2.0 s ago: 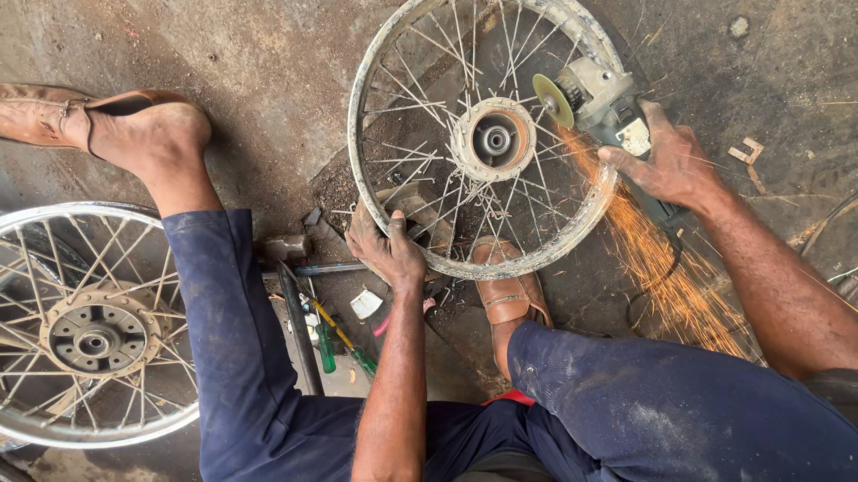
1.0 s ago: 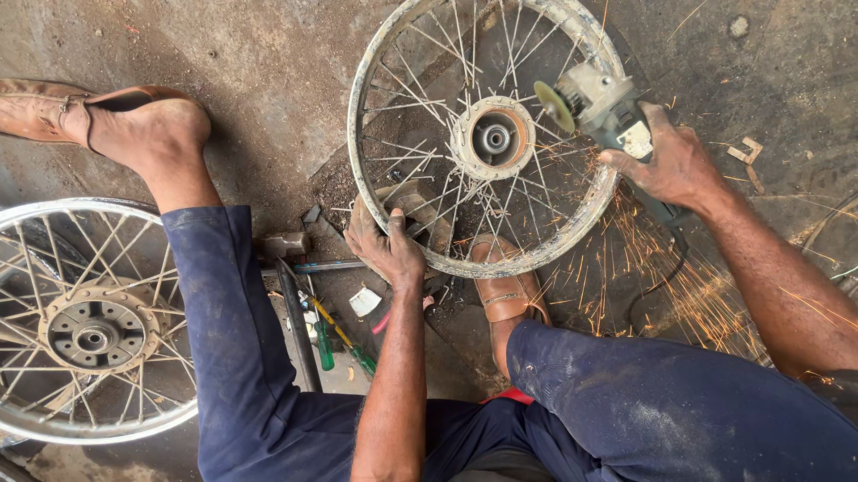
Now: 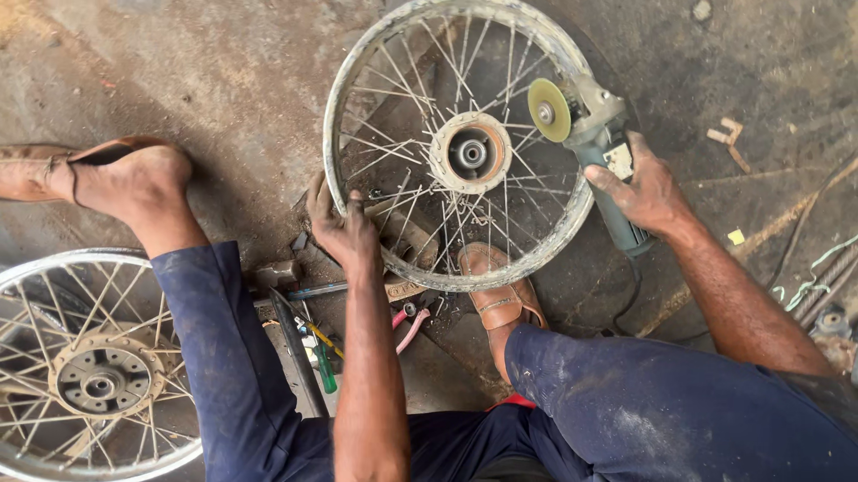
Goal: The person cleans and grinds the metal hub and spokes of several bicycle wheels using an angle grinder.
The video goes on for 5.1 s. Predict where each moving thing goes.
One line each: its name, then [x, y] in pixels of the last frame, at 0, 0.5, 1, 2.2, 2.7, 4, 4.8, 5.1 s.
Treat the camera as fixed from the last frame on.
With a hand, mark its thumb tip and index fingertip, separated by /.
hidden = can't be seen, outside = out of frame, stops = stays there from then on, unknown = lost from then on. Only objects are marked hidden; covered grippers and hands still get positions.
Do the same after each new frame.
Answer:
angle grinder with yellow disc: [601, 150] [591, 140] [571, 119] [572, 115] [567, 114] [576, 122] [577, 121] [584, 126]
left hand: [355, 191]/[336, 174] [388, 242]/[347, 238] [385, 242]/[349, 229] stops
right hand: [591, 174]/[623, 134] [585, 161]/[614, 121] [564, 144]/[600, 93] [561, 146]/[594, 88] [558, 144]/[594, 87] [572, 155]/[599, 96] [571, 156]/[602, 95] [576, 157]/[610, 100]

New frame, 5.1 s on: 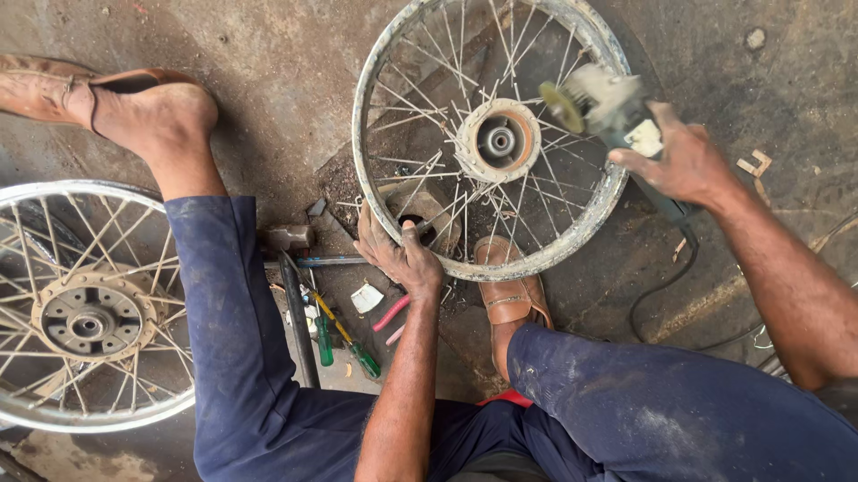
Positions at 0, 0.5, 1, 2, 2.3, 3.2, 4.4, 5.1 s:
angle grinder with yellow disc: [626, 127] [662, 153] [671, 161] [624, 120] [622, 121] [615, 117] stops
left hand: [409, 219]/[373, 202] [370, 149]/[323, 128] [373, 164]/[346, 152] [496, 230]/[473, 183] [512, 242]/[500, 166] [483, 209]/[499, 168] stops
right hand: [615, 158]/[655, 104] [654, 180]/[677, 148] [666, 182]/[672, 159] [618, 140]/[659, 92] [618, 147]/[655, 100] [608, 144]/[642, 91] [608, 148]/[647, 89] [601, 147]/[639, 88]

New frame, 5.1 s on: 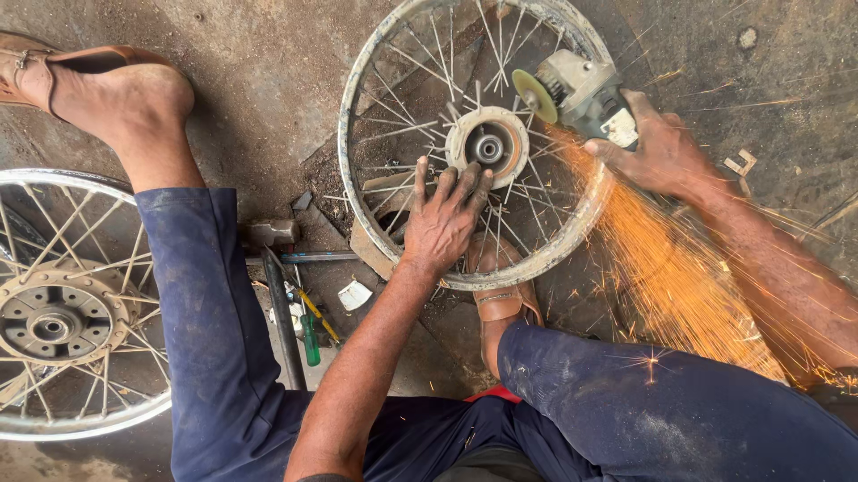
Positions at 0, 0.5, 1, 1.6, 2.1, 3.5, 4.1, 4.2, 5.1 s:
angle grinder with yellow disc: [601, 118] [616, 124] [609, 132] [612, 132] [612, 130] [610, 128] [611, 125] [611, 126] [620, 130]
left hand: [470, 214]/[488, 170] [468, 216]/[486, 173] [473, 217]/[488, 175] [475, 217]/[488, 174] [475, 214]/[488, 174] [486, 220]/[485, 174] [489, 219]/[486, 174] [488, 219]/[486, 174] [481, 217]/[484, 174]
right hand: [586, 151]/[624, 94] [607, 153]/[642, 97] [599, 161]/[637, 111] [604, 162]/[645, 110] [602, 164]/[639, 109] [602, 164]/[639, 101] [603, 163]/[641, 101] [603, 163]/[640, 101] [610, 163]/[649, 102]

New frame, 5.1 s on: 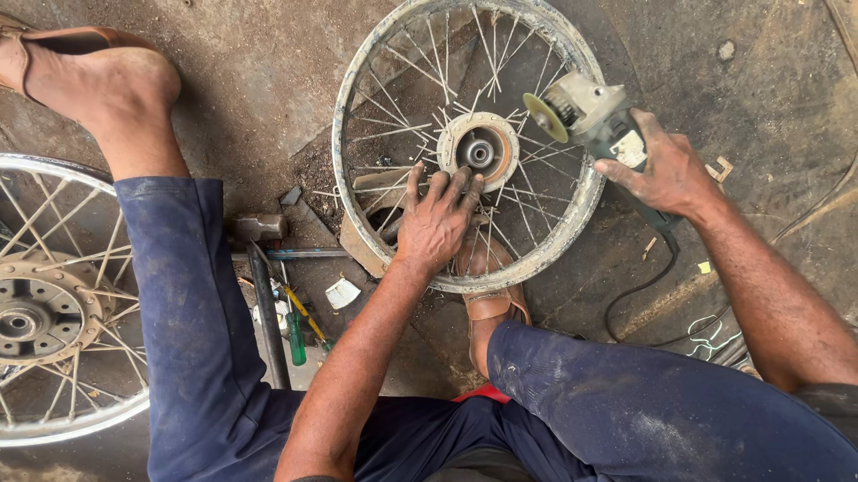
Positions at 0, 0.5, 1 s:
angle grinder with yellow disc: [609, 137] [599, 141] [629, 171]
right hand: [600, 168]/[636, 111] [593, 173]/[627, 117] [623, 198]/[638, 171]

